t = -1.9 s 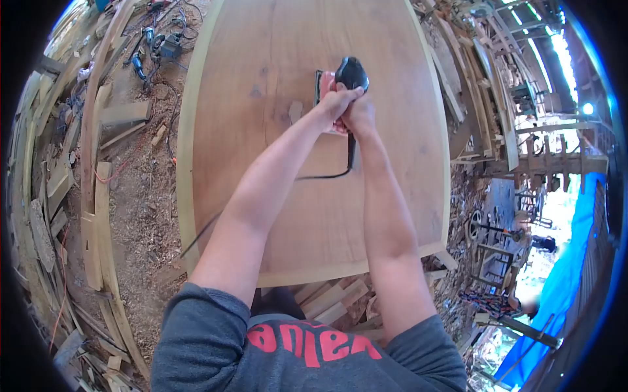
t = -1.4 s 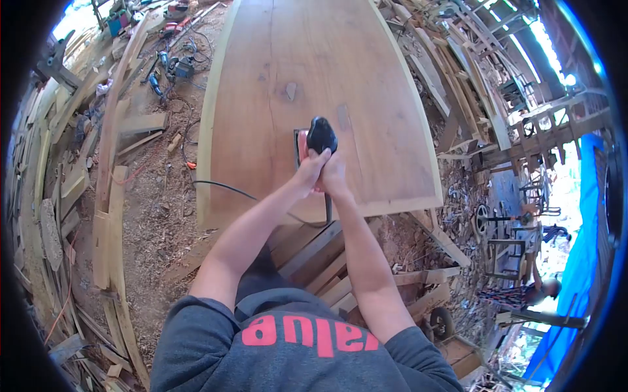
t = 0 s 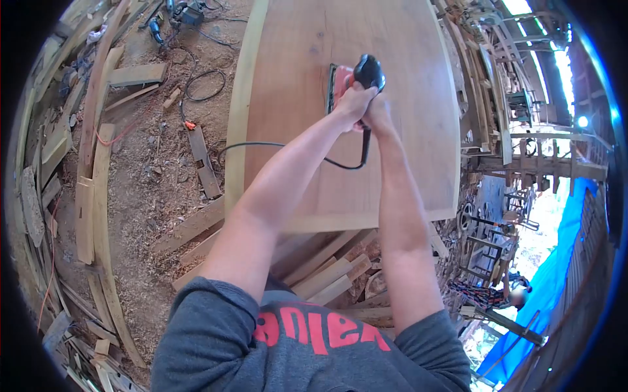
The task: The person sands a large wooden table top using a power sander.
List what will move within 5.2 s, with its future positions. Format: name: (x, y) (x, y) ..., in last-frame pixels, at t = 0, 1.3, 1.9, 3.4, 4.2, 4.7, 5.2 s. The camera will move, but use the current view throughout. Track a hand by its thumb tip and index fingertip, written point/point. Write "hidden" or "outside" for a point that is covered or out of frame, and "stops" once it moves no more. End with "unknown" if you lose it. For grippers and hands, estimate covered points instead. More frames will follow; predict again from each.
red and black power sander: (358, 83) (337, 53) (314, 174) (343, 53) (267, 152) (336, 1) (313, 17)
left hand: (376, 89)/(368, 90) (355, 54)/(349, 62) (322, 197)/(324, 199) (354, 63)/(351, 75) (269, 182)/(261, 212) (343, 3)/(342, 15) (321, 17)/(315, 33)
right hand: (354, 85)/(361, 98) (330, 57)/(339, 76) (304, 187)/(323, 198) (338, 55)/(351, 81) (246, 182)/(273, 182) (325, 11)/(335, 18) (299, 27)/(314, 33)

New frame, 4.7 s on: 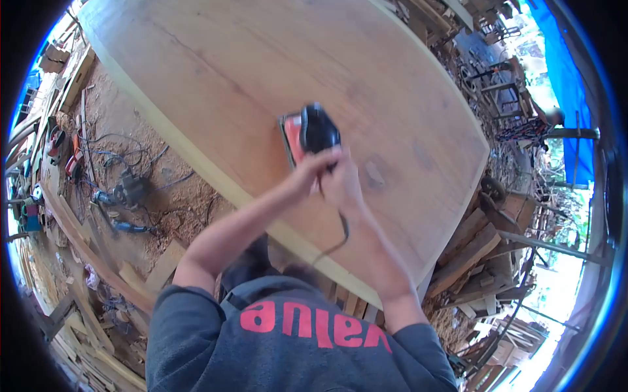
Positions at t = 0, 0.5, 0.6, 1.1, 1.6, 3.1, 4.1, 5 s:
red and black power sander: (311, 136) (323, 188) (337, 230) (320, 241) (194, 62) outside (331, 96) (298, 19)
left hand: (336, 151)/(342, 157) (352, 208)/(354, 214) (364, 255)/(367, 258) (343, 269)/(348, 282) (196, 63)/(219, 74) outside (347, 106)/(348, 126) (310, 24)/(316, 40)
right hand: (320, 165)/(333, 158) (334, 219)/(342, 202) (345, 258)/(355, 237) (329, 273)/(334, 252) (198, 82)/(215, 78) outside (327, 101)/(340, 104) (290, 21)/(289, 29)

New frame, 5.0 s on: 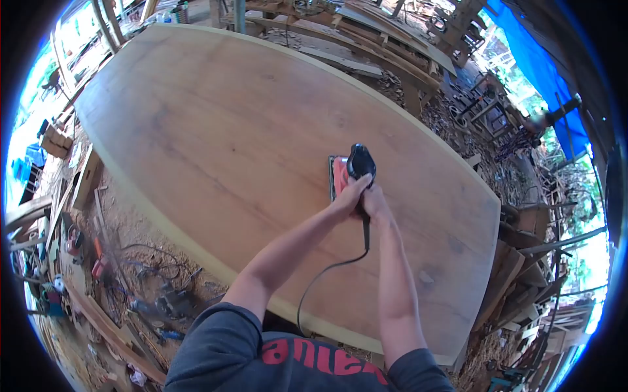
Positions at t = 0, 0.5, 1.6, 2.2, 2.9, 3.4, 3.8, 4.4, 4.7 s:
red and black power sander: (354, 171) (298, 244) (258, 133) (209, 153) (223, 76) (165, 167) (192, 70) (184, 61) (137, 130)
left hand: (368, 177)/(369, 185) (316, 261)/(323, 262) (263, 137)/(273, 148) (218, 164)/(230, 173) (229, 72)/(238, 84) (160, 179)/(174, 189) (197, 69)/(205, 78) (189, 56)/(199, 65) (134, 132)/(142, 140)
right hand: (352, 179)/(350, 184) (296, 264)/(305, 253) (260, 144)/(271, 144) (200, 161)/(210, 158) (220, 86)/(220, 93) (153, 182)/(164, 182) (190, 74)/(189, 77) (179, 60)/(181, 69) (135, 142)/(137, 144)

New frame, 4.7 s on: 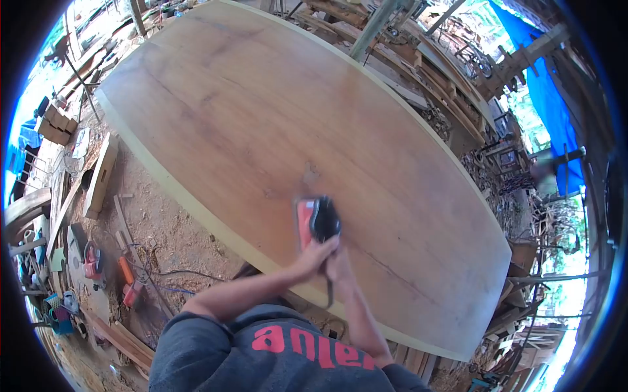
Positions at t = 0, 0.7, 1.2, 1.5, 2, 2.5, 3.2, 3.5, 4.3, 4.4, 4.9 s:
red and black power sander: (318, 222) (313, 70) (297, 75) (256, 160) (259, 82) (275, 37) (167, 130) (196, 69) (217, 29) (194, 44) (176, 56)
left hand: (336, 238)/(336, 241) (328, 70)/(329, 79) (309, 75)/(311, 86) (265, 173)/(270, 179) (268, 87)/(273, 94) (284, 34)/(288, 46) (166, 135)/(177, 143) (200, 76)/(204, 83) (219, 25)/(222, 30) (196, 46)/(201, 51) (167, 50)/(169, 56)
right hand: (321, 240)/(316, 238) (320, 75)/(314, 80) (296, 79)/(293, 89) (252, 176)/(253, 177) (257, 90)/(254, 98) (273, 37)/(270, 44) (160, 142)/(162, 144) (186, 74)/(186, 82) (219, 36)/(217, 40) (192, 52)/(188, 56) (175, 75)/(185, 73)

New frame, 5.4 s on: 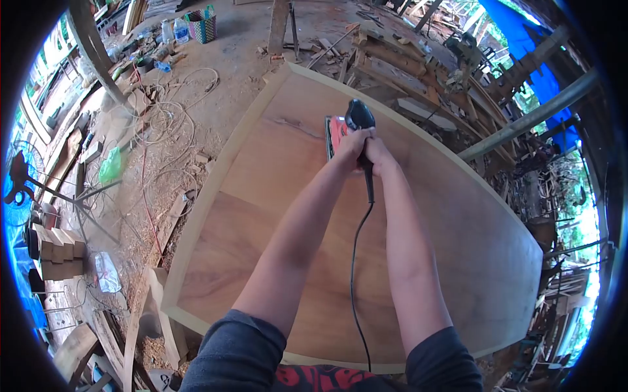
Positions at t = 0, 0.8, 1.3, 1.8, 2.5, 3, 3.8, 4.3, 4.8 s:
red and black power sander: (351, 126) (308, 274) (307, 95) (247, 197) (249, 120) (249, 108) (175, 331) (273, 326) (315, 293)
left hand: (375, 133)/(371, 144) (327, 294)/(323, 295) (327, 98)/(328, 111) (267, 213)/(266, 203) (260, 129)/(265, 124) (264, 111)/(270, 124) (191, 352)/(197, 338) (287, 345)/(290, 347) (329, 318)/(331, 322)
right hand: (358, 134)/(350, 143) (301, 295)/(300, 300) (314, 100)/(307, 110) (254, 221)/(247, 227) (252, 137)/(250, 143) (243, 115)/(243, 125) (186, 349)/(192, 338) (268, 345)/(274, 338) (316, 316)/(315, 313)

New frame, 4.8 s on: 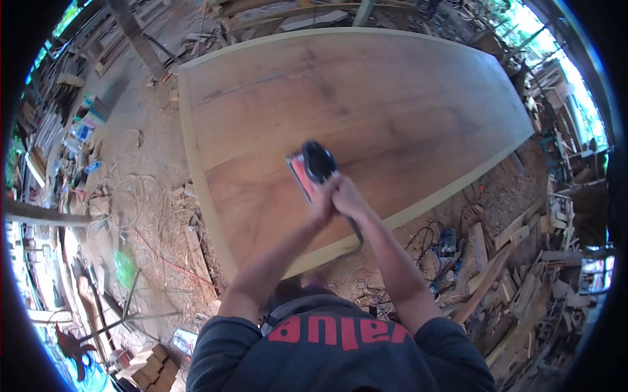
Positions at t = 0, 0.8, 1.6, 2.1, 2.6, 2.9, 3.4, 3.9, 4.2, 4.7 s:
red and black power sander: (313, 169) (356, 103) (431, 172) (402, 96) (468, 178) (462, 148) (434, 87) (486, 167) (479, 133) (463, 83)
left hand: (336, 175)/(343, 181) (374, 107)/(381, 118) (452, 178)/(451, 185) (418, 95)/(421, 102) (484, 182)/(481, 189) (477, 151)/(477, 160) (448, 88)/(450, 95) (498, 171)/(497, 178) (492, 138)/(492, 144) (474, 87)/(473, 93)
right hand: (329, 185)/(328, 186) (365, 117)/(363, 121) (438, 184)/(440, 190) (406, 105)/(402, 109) (473, 187)/(471, 190) (466, 157)/(466, 162) (438, 96)/(433, 100) (487, 175)/(485, 176) (482, 143)/(481, 145) (464, 91)/(461, 94)

